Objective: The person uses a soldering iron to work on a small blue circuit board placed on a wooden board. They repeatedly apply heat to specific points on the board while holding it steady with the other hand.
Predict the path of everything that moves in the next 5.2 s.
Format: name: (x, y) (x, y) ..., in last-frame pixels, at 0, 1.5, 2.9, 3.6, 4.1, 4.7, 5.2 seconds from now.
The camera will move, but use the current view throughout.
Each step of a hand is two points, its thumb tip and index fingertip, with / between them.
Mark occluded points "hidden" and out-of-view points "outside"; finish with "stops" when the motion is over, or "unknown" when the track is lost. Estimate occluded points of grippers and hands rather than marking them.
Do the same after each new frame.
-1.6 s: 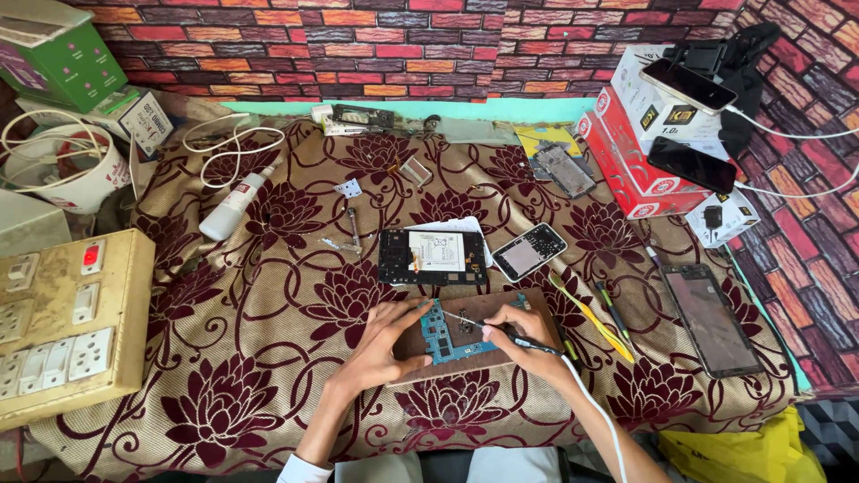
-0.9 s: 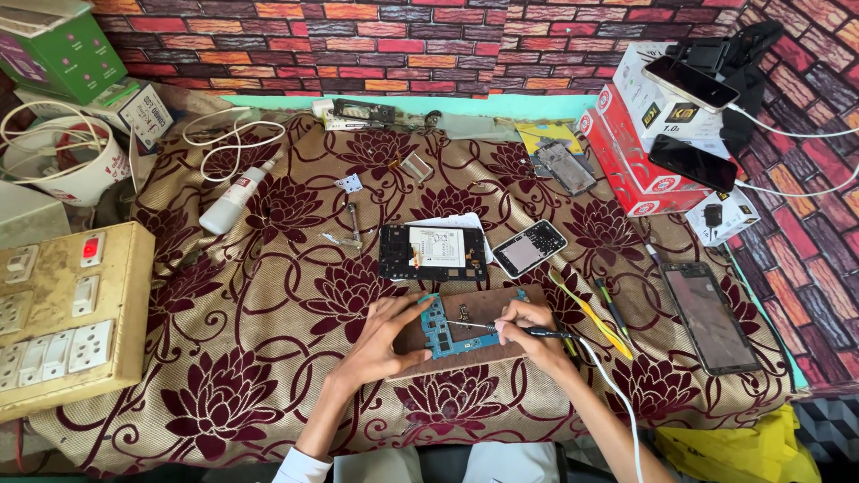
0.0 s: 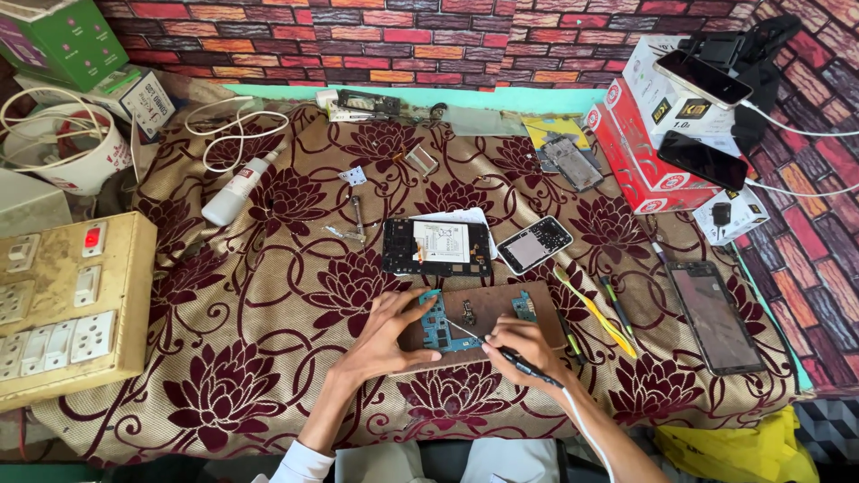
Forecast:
black soldering iron with white cord: (506, 353) (517, 335) (483, 370) (498, 362) (512, 338) stops
right hand: (489, 346)/(494, 351) (496, 330)/(501, 336) (472, 365)/(477, 371) (485, 352)/(487, 357) (491, 332)/(497, 341) stops

